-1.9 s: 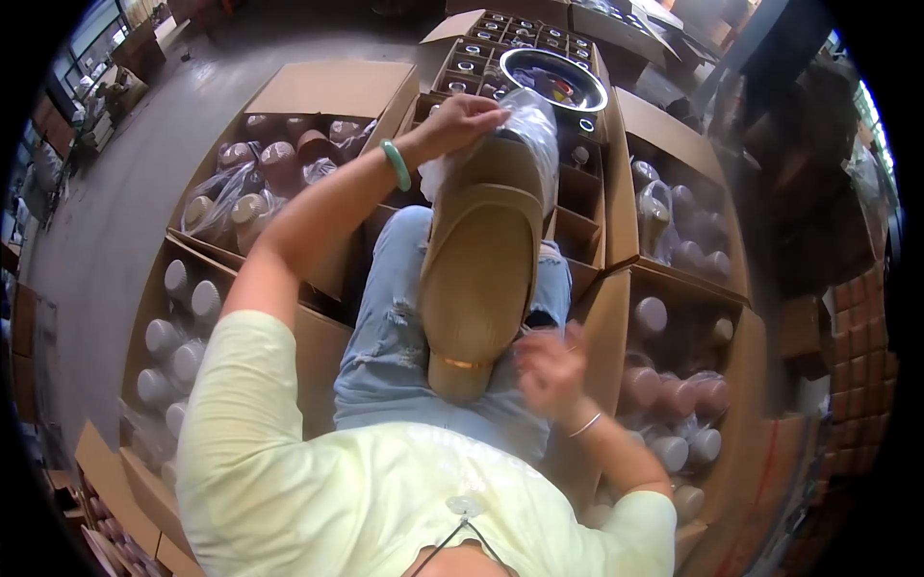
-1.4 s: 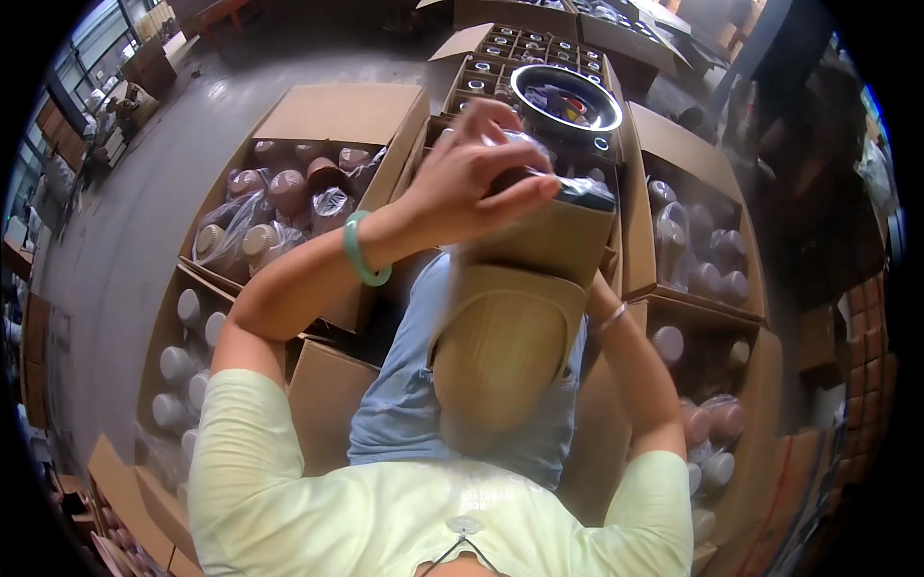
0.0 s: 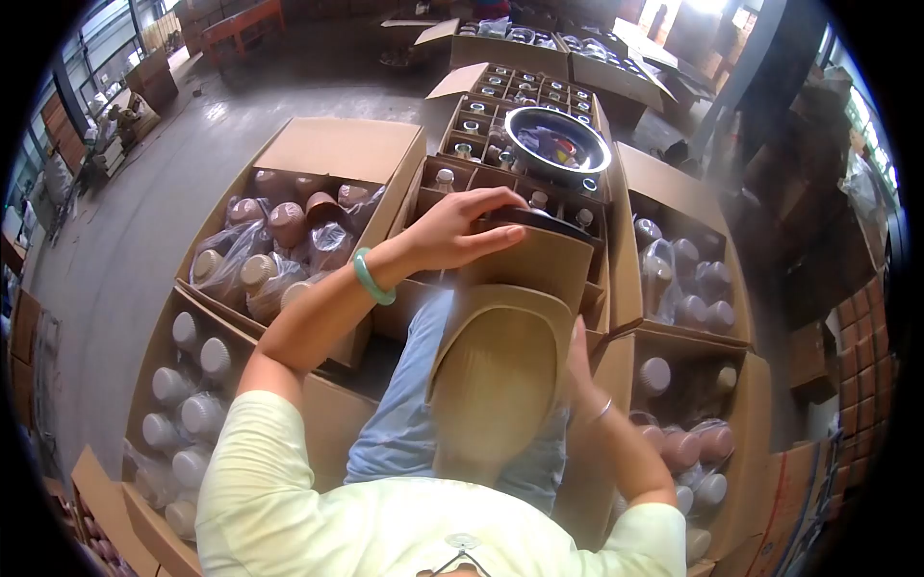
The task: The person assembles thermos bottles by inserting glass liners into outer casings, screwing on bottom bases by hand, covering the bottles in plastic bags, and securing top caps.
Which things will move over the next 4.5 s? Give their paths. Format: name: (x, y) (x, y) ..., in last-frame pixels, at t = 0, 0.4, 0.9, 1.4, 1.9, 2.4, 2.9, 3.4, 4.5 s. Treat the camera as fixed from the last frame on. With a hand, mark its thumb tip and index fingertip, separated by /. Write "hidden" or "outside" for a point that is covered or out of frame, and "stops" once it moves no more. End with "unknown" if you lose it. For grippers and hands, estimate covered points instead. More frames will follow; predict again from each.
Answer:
beige ribbed thermos casing: (505, 346) (498, 340) (516, 308) (511, 290) (520, 263) (516, 250) (501, 240) (507, 258) (538, 230)
black round screw-on base: (541, 222) (525, 230) (539, 229) (543, 230) (531, 225) (545, 254) (540, 225) (541, 228) (538, 241)
clear plastic bag: hidden (534, 463) (568, 438) stops
left hand: (522, 236)/(524, 215) (500, 221)/(505, 216) (378, 154)/(398, 144) (431, 143)/(451, 135) (466, 140)/(476, 123) (444, 184)/(476, 205) (481, 179)/(518, 194) (431, 140)/(499, 135) (493, 168)/(514, 130)
right hand: (531, 346)/(528, 316) (544, 485)/(520, 476) (715, 206)/(716, 179) (677, 210)/(679, 178) (630, 199)/(614, 173) (693, 270)/(738, 211) (667, 243)/(701, 166) (594, 213)/(560, 204) (601, 216)/(562, 212)

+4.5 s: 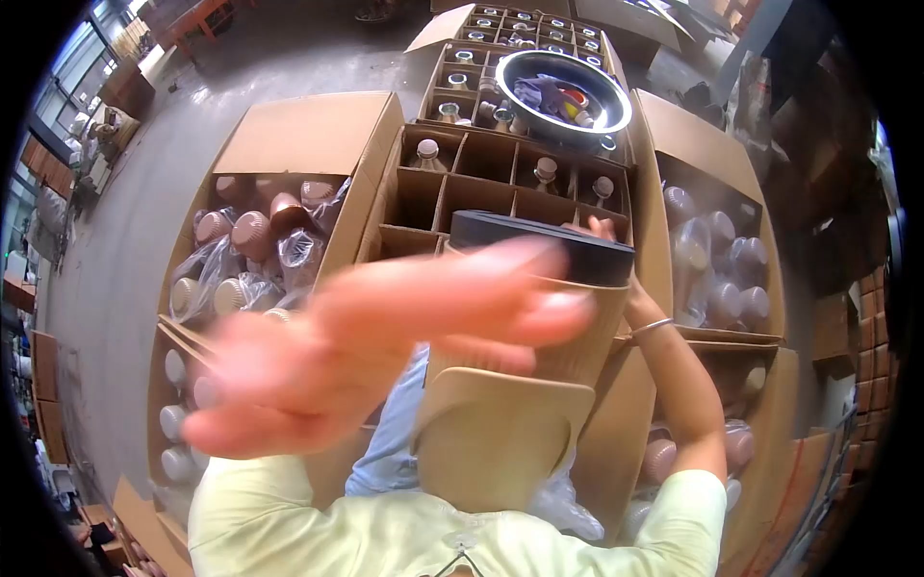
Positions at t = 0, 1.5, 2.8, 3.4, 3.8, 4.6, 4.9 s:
beige ribbed thermos casing: (513, 382) (533, 373) (512, 381) (513, 399) (512, 379) stops
black round screw-on base: (544, 242) (586, 240) (586, 240) (595, 244) (599, 246) (577, 145) (587, 139)
silvery glass liner: hidden (463, 273) hidden (534, 305) (537, 290) stops
left hand: (424, 249)/(470, 143) (461, 264)/(447, 242) (470, 199)/(490, 186) (474, 260)/(522, 263) (491, 178)/(528, 215) (558, 128)/(564, 130) (561, 155)/(573, 90)
right hand: (630, 223)/(576, 207) (631, 296)/(623, 280) (645, 236)/(583, 201) (637, 230)/(590, 271) (618, 267)/(609, 266) (566, 219)/(600, 187) (652, 140)/(604, 139)

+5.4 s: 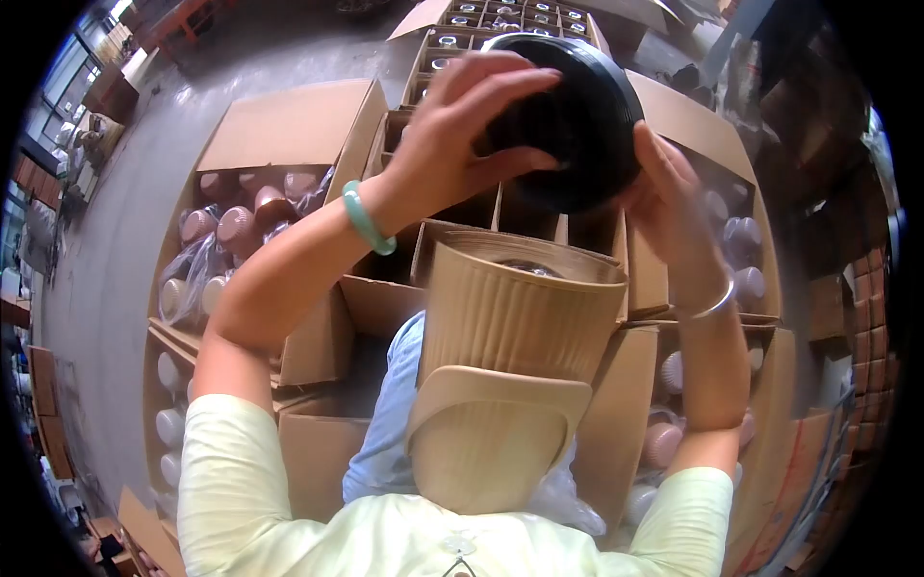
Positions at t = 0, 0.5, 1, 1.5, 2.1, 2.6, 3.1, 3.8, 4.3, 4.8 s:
beige ribbed thermos casing: (505, 368) (507, 368) (510, 375) (498, 379) (502, 386) (491, 392) (500, 375) (496, 378) (504, 392) (498, 382)
black round screw-on base: (560, 124) (533, 233) (544, 250) (523, 243) (548, 265) (524, 266) (521, 249) (504, 252) (534, 275) (521, 251)
left hand: (529, 144)/(539, 67) (433, 173)/(510, 163) (475, 206)/(513, 222) (436, 177)/(514, 196) (492, 230)/(525, 232) (458, 242)/(488, 232) (410, 188)/(483, 204) (450, 199)/(508, 223) (397, 321)/(477, 245) (414, 180)/(491, 209)
right hand: (640, 126)/(595, 129) (632, 276)/(561, 227) (635, 220)/(534, 234) (619, 203)/(540, 216) (614, 223)/(545, 239) (620, 248)/(547, 250) (623, 228)/(552, 227) (543, 236)/(497, 235) (611, 251)/(539, 259) (599, 255)/(549, 210)

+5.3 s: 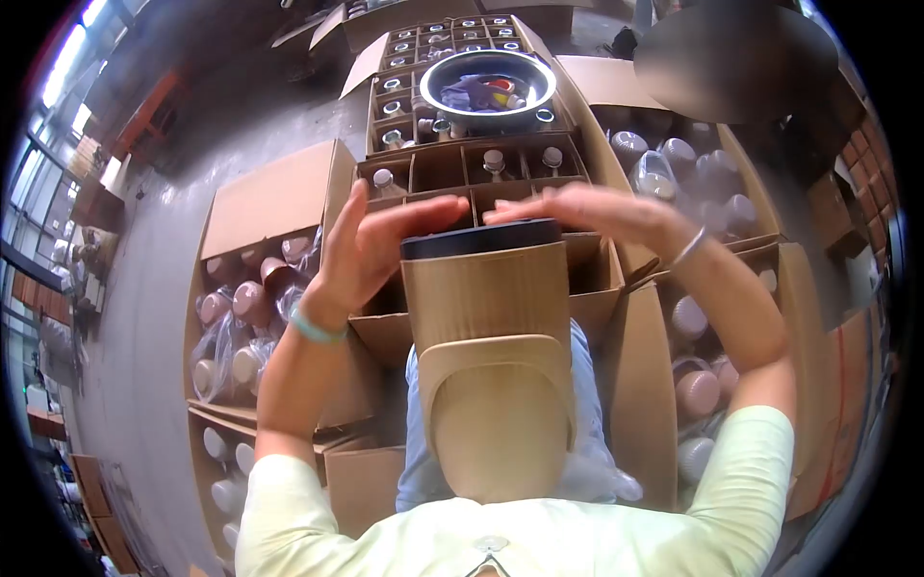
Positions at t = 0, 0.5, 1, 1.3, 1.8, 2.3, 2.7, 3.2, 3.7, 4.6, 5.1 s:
beige ribbed thermos casing: (491, 361) (496, 366) (494, 368) (492, 367) (493, 375) (497, 383) (494, 378) (493, 375) (494, 373) (496, 339) (492, 369)
black round screw-on base: (481, 238) (481, 242) (472, 243) (467, 244) (459, 249) (429, 258) (473, 250) (477, 249) (431, 246) (435, 204) (441, 245)
left hand: (402, 190)/(460, 202) (425, 178)/(479, 206) (424, 182)/(476, 209) (424, 187)/(475, 213) (457, 209)/(497, 201) (471, 207)/(516, 203) (449, 193)/(498, 201) (450, 202)/(493, 195) (436, 184)/(484, 191) (464, 191)/(500, 217) (448, 206)/(483, 220)
right hand: (511, 203)/(468, 220) (513, 215)/(479, 235) (459, 257)/(430, 219) (495, 229)/(474, 226) (484, 221)/(470, 227) (485, 254)/(471, 219) (515, 223)/(497, 229) (514, 215)/(492, 222) (494, 253)/(473, 220) (486, 244)/(458, 208) (462, 237)/(430, 214)

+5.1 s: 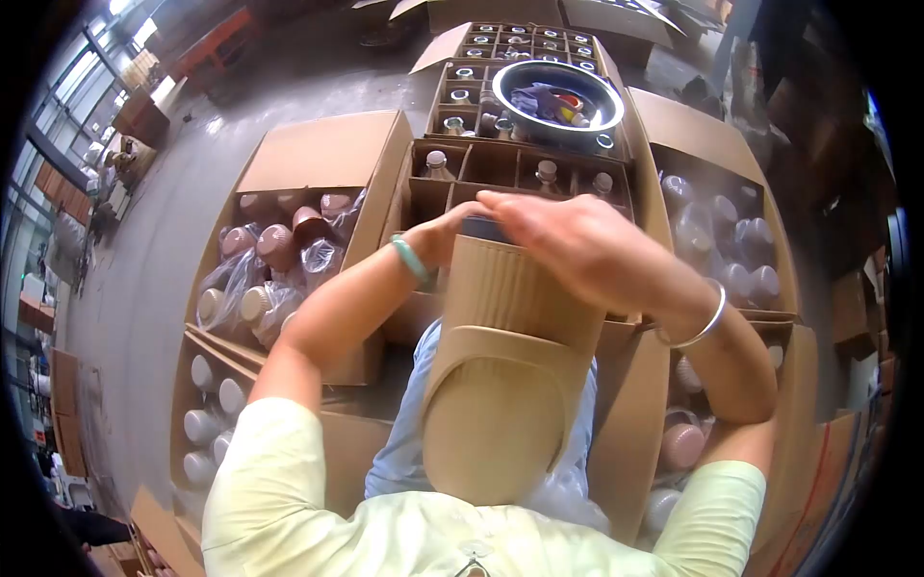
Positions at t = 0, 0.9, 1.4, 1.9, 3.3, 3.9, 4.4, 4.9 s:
beige ribbed thermos casing: (508, 361) (499, 452) outside outside (496, 294) (505, 296) (509, 287) (506, 315)
black round screw-on base: (491, 229) (529, 308) outside (533, 526) (503, 220) (514, 216) (517, 202) (518, 222)
left hand: (503, 197)/(531, 219) (441, 213)/(533, 202) (312, 527)/(474, 375) (375, 417)/(492, 302) (490, 167)/(530, 191) (479, 155)/(525, 165) (436, 142)/(513, 177) (404, 227)/(484, 198)
right hand: (526, 221)/(494, 195) (525, 459)/(542, 306) unknown

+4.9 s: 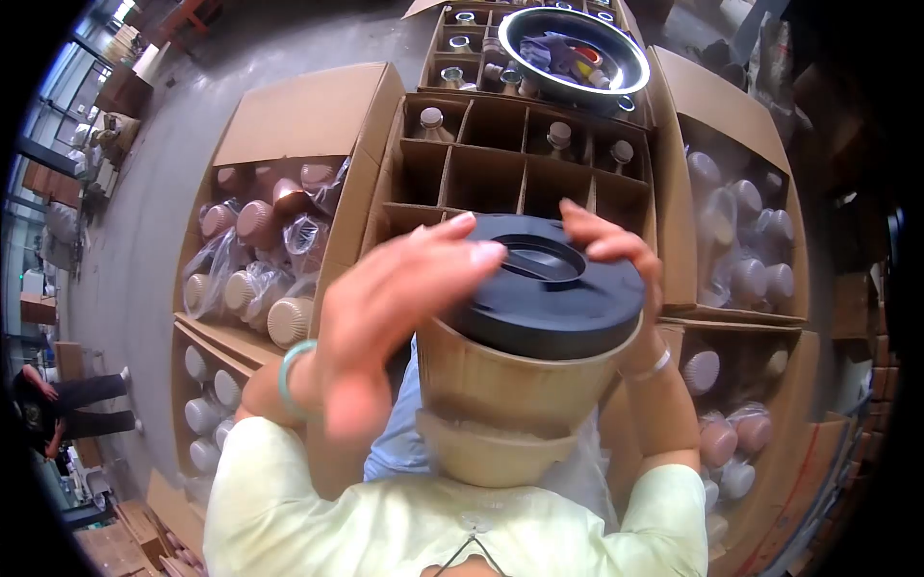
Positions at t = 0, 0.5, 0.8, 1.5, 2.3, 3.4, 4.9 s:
beige ribbed thermos casing: (508, 404) (499, 391) (505, 384) (541, 373) (519, 370) (512, 362) (512, 362)
black round screw-on base: (534, 281) (537, 264) (542, 261) (528, 249) (560, 261) (529, 122) (310, 549)
left hand: (360, 380)/(489, 249) (344, 308)/(462, 227) (428, 335)/(502, 229) (365, 503)/(474, 374) (337, 414)/(470, 293) (414, 127)/(437, 79) outside/(280, 536)
right hand: (648, 255)/(576, 238) (695, 260)/(606, 199) (709, 282)/(589, 204) (657, 202)/(583, 187) (644, 220)/(587, 195) (684, 72)/(604, 65) (312, 561)/(306, 526)

